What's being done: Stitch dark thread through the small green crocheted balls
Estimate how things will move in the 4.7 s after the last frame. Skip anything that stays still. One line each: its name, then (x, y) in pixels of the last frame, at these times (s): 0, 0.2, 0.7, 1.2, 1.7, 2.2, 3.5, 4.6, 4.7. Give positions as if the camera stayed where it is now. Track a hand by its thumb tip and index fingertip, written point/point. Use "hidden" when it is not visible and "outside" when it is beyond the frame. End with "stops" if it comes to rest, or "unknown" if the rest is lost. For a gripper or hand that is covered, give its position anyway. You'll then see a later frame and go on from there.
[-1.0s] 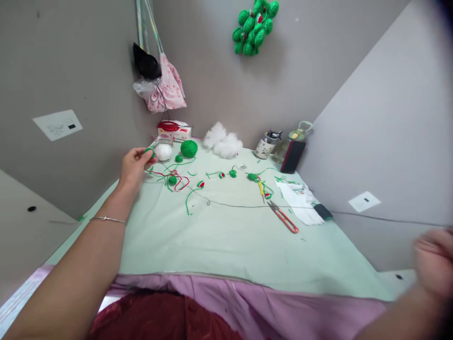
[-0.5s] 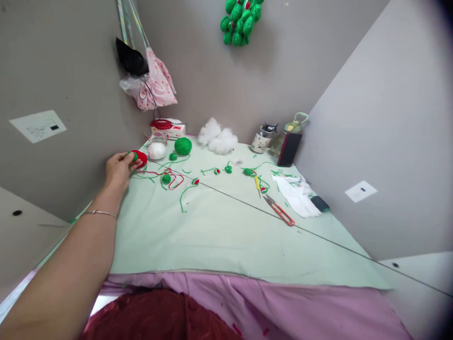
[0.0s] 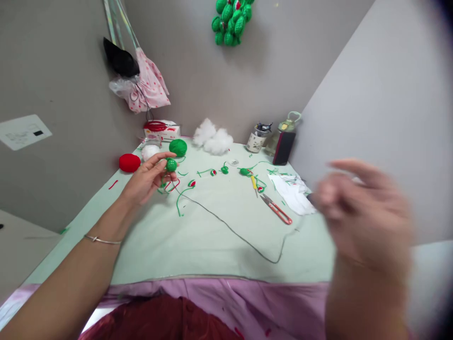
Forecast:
small green crocheted ball: (171, 165) (185, 170) (195, 180) (194, 178) (200, 183) (187, 171) (196, 179) (198, 185) (198, 189)
long dark thread: (251, 246) (225, 222) (207, 209) (219, 214) (218, 216) (209, 212) (205, 211) (210, 217) (207, 216)
sewing needle: (340, 171) (306, 172) (245, 174) (204, 176) (205, 182) hidden (200, 187) (204, 186) hidden
left hand: (170, 160)/(174, 157) (182, 168)/(188, 163) (197, 186)/(201, 175) (195, 184)/(194, 173) (202, 188)/(200, 179) (187, 174)/(185, 168) (197, 184)/(190, 179) (202, 191)/(200, 183) (201, 194)/(202, 186)
right hand: (344, 182)/(336, 173) (212, 179)/(208, 180) (190, 186)/(196, 192) (206, 179)/(207, 185) (203, 183)/(202, 189) (211, 189)/(199, 179) (202, 191)/(201, 195) (206, 186)/(205, 187) (204, 188)/(202, 193)

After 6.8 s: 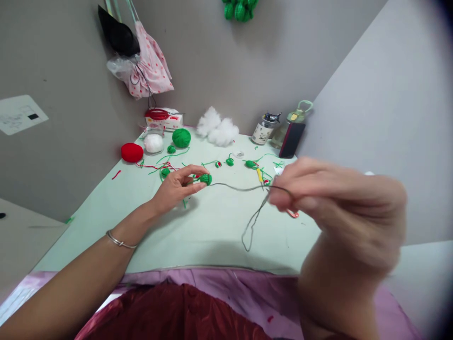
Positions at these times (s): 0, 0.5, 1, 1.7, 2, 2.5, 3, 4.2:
sewing needle: hidden (224, 169) (214, 178) stops
left hand: (206, 186)/(207, 176) (204, 180)/(204, 168) (205, 181)/(205, 168) (205, 182)/(206, 170) (206, 183)/(206, 172) (206, 182)/(204, 174) (205, 182)/(203, 173) (208, 184)/(209, 173)

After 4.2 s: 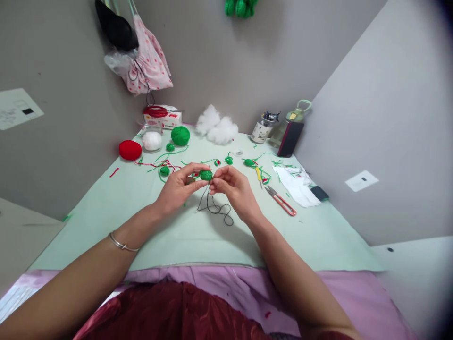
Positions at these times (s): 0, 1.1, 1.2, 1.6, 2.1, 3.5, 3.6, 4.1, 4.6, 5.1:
small green crocheted ball: (206, 176) (199, 171) (201, 173) (204, 175) (208, 181) (210, 186) (210, 186) (204, 177) stops
long dark thread: (219, 209) (246, 202) (249, 201) (220, 195) (250, 190) (232, 200) (233, 200) (234, 205) (231, 203) (225, 200)
sewing needle: (212, 178) hidden hidden hidden (272, 149) (233, 158) (233, 159) (218, 178) (233, 173) (218, 177)
left hand: (208, 182)/(209, 171) (201, 173)/(203, 171) (203, 174)/(206, 173) (206, 177)/(209, 174) (208, 181)/(213, 181) (214, 182)/(215, 187) (213, 180)/(215, 188) (205, 172)/(206, 183) (205, 171)/(212, 176) (204, 171)/(212, 173)

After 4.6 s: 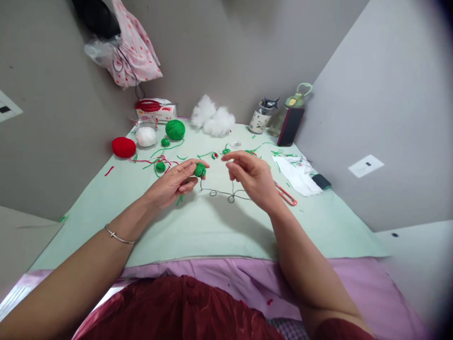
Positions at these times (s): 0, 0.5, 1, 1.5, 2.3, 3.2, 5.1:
small green crocheted ball: (200, 170) (199, 170) (200, 169) (204, 173) (206, 171) (206, 182) (174, 153)
long dark thread: (227, 195) (221, 193) (220, 193) (221, 193) (221, 193) (222, 193) (224, 210)
sewing needle: (228, 164) (212, 170) (212, 171) (212, 173) (212, 173) (213, 179) hidden
left hand: (198, 164)/(207, 169) (198, 165)/(207, 166) (199, 167)/(205, 166) (202, 175)/(207, 169) (204, 174)/(204, 170) (202, 180)/(203, 170) (177, 159)/(172, 150)
right hand: (229, 163)/(221, 162) (222, 170)/(216, 175) (222, 171)/(216, 177) (219, 174)/(211, 178) (215, 174)/(214, 177) (214, 177)/(212, 178) (247, 142)/(236, 141)

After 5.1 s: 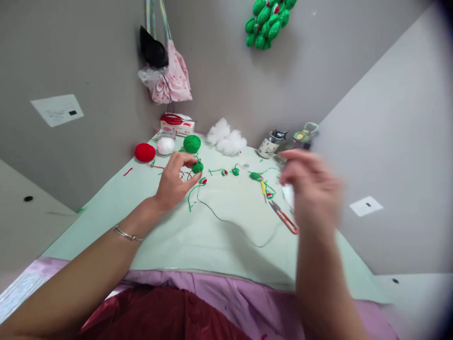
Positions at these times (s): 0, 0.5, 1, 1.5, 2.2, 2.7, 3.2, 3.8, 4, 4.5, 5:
small green crocheted ball: (197, 167) (211, 180) (209, 177) (215, 180) (227, 183) (222, 188) (210, 175) (207, 170) (208, 168) (214, 175) (215, 176)
long dark thread: (238, 227) (226, 219) (208, 216) (229, 217) (229, 217) (228, 217) (226, 216) (222, 213) stops
sewing needle: hidden hidden hidden (229, 185) hidden hidden (219, 188) (223, 192) (236, 177) (223, 190) (220, 186)
left hand: (198, 172)/(196, 164) (210, 184)/(213, 178) (210, 183)/(206, 175) (213, 187)/(213, 179) (195, 157)/(195, 158) (218, 193)/(221, 180) (210, 183)/(210, 173) (207, 174)/(203, 166) (207, 170)/(206, 164) (214, 180)/(211, 172) (216, 181)/(208, 177)
right hand: (267, 171)/(256, 168) (217, 185)/(214, 188) (214, 213)/(217, 222) (229, 189)/(226, 190) (231, 182)/(222, 190) (228, 183)/(217, 195) (224, 188)/(217, 196) (228, 187)/(220, 187) (236, 184)/(232, 172) (225, 190)/(223, 195) (222, 191)/(221, 196)

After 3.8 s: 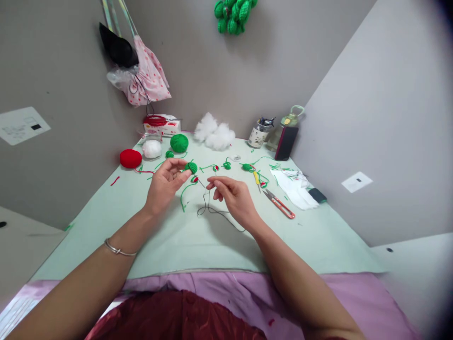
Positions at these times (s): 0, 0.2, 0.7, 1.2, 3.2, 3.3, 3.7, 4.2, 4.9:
small green crocheted ball: (191, 168) (191, 166) (199, 172) (200, 174) (192, 180) (196, 180) (196, 179) (201, 182) (204, 185)
long dark thread: (212, 210) (213, 210) (210, 210) (209, 211) hidden (242, 207) (205, 184) (235, 191) (214, 204)
sewing needle: (210, 188) (222, 172) (208, 186) (205, 183) hidden (313, 138) (286, 146) (256, 156) hidden
left hand: (191, 172)/(186, 165) (190, 169)/(190, 162) (199, 177)/(195, 169) (200, 178)/(193, 175) (192, 186)/(194, 179) (195, 187)/(197, 180) (195, 186)/(197, 177) (199, 189)/(200, 179) (203, 193)/(203, 183)
right hand: (214, 182)/(207, 184) (222, 179)/(217, 166) (210, 186)/(210, 191) (208, 188)/(208, 193) unknown

